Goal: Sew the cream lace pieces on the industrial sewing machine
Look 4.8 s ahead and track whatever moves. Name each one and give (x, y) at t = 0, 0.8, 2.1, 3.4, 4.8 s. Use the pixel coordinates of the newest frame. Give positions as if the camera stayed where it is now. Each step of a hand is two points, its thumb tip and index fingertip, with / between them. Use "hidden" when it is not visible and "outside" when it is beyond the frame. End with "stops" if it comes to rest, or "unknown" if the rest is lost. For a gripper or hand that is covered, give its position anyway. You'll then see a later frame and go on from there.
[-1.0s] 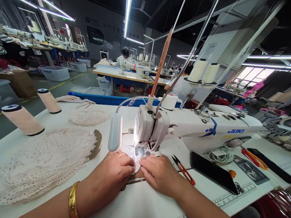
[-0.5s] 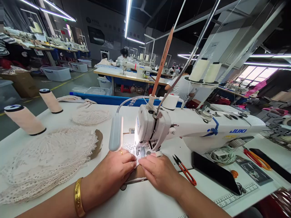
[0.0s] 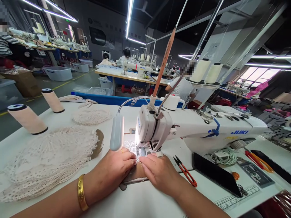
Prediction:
cream lace piece: (132, 149) (129, 160) (142, 156) (140, 151) hidden
left hand: (132, 160)/(134, 168) (127, 149)/(127, 155) (131, 164)/(136, 172) (132, 153)/(133, 159) unknown
right hand: (147, 163)/(142, 167) (130, 183)/(124, 169) (148, 171)/(139, 172) (149, 161)/(140, 155) (148, 161)/(138, 155)

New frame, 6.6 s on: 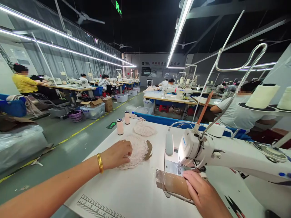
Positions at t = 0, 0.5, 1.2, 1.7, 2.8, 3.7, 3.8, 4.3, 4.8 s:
cream lace piece: (134, 150) (134, 151) (133, 150) (148, 182) (184, 197) (188, 198) (188, 197) (187, 194) (194, 212)
left hand: (127, 160)/(128, 160) (129, 150)/(129, 153) (123, 158)/(123, 160) (156, 175)/(155, 177) (182, 178)/(179, 175) (187, 183)/(188, 191) (187, 183)/(187, 185) (184, 178)/(181, 185) (185, 196)/(191, 210)
right hand: (189, 180)/(181, 177) (189, 180)/(180, 177) (189, 180)/(182, 179) (191, 180)/(184, 181) (185, 182)/(183, 179) (187, 184)/(188, 185) (188, 183)/(189, 185) (192, 182)/(189, 184) (203, 205)/(203, 215)

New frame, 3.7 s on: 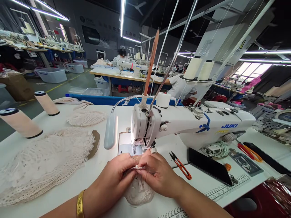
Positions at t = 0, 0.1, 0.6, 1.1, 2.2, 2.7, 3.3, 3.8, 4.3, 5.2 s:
cream lace piece: (139, 185) (139, 184) (138, 182) (141, 210) (137, 182) (139, 176) (139, 173) (138, 158) (140, 156) (138, 160)
left hand: (138, 169)/(140, 175) (139, 168)/(139, 170) (135, 165)/(132, 174) (133, 194)/(138, 209) (130, 162)/(135, 168) (130, 161)/(138, 161) (132, 169)/(137, 164) (125, 161)/(126, 168) unknown
right hand: (139, 169)/(139, 171) (140, 169)/(140, 170) (142, 167)/(140, 170) (151, 194)/(150, 207) (140, 163)/(136, 165) (142, 159)/(136, 156) (143, 161)/(138, 159) (142, 162)/(141, 167) (147, 152)/(143, 157) (145, 157)/(143, 163)

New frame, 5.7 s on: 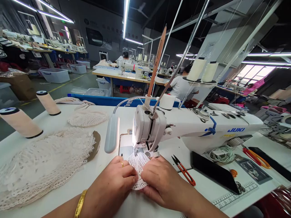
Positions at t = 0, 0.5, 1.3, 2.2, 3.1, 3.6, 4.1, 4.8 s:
cream lace piece: (139, 168) (139, 161) (137, 159) (136, 153) (132, 149) (130, 148) (129, 168) (137, 172)
left hand: (137, 175)/(135, 189) (134, 165)/(138, 174) (131, 168)/(135, 177) (129, 164)/(138, 168) (131, 156)/(132, 161) (129, 155)/(134, 160) (128, 160)/(124, 169) (134, 169)/(134, 178)
right hand: (140, 186)/(148, 187) (143, 175)/(147, 176) (147, 171)/(139, 178) (149, 168)/(138, 169) (147, 163)/(137, 158) (148, 163)/(137, 154) (144, 172)/(131, 168) (147, 171)/(140, 178)

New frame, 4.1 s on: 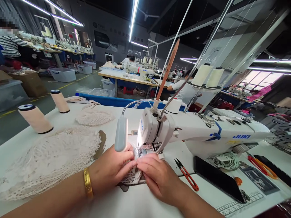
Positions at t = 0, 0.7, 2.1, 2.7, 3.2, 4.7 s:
cream lace piece: (134, 168) (141, 173) (140, 158) (140, 155) (137, 148) hidden
left hand: (133, 160)/(128, 169) (138, 169)/(138, 178) (134, 172)/(135, 184) (128, 176)/(133, 182) (134, 161)/(135, 168) unknown
right hand: (148, 173)/(136, 168) (151, 173)/(144, 178) (150, 174)/(140, 176) (151, 173)/(142, 176) (151, 166)/(140, 161) (150, 164)/(140, 162)

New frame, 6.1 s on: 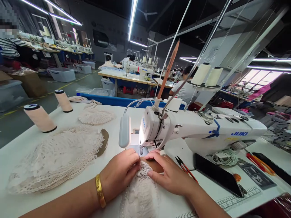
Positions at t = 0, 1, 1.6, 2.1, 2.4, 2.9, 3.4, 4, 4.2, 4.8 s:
cream lace piece: (140, 194) (146, 188) (149, 201) (155, 186) (151, 177) (149, 172) (148, 166) (148, 164) (148, 160) (145, 151)
left hand: (138, 162)/(135, 170) (139, 159)/(147, 161) (145, 174)/(148, 182) (139, 166)/(139, 174) (140, 162)/(140, 172) (140, 162)/(140, 171) (141, 160)/(140, 167) (139, 160)/(139, 167) (139, 159)/(140, 166) (140, 154)/(142, 156)
right hand: (149, 173)/(144, 161) (149, 164)/(148, 170) (157, 182)/(154, 185) (147, 165)/(149, 167) (146, 160)/(147, 161) (150, 165)/(147, 170) (151, 160)/(145, 161) (151, 158)/(144, 157) (149, 160)/(144, 156) (149, 154)/(147, 159)

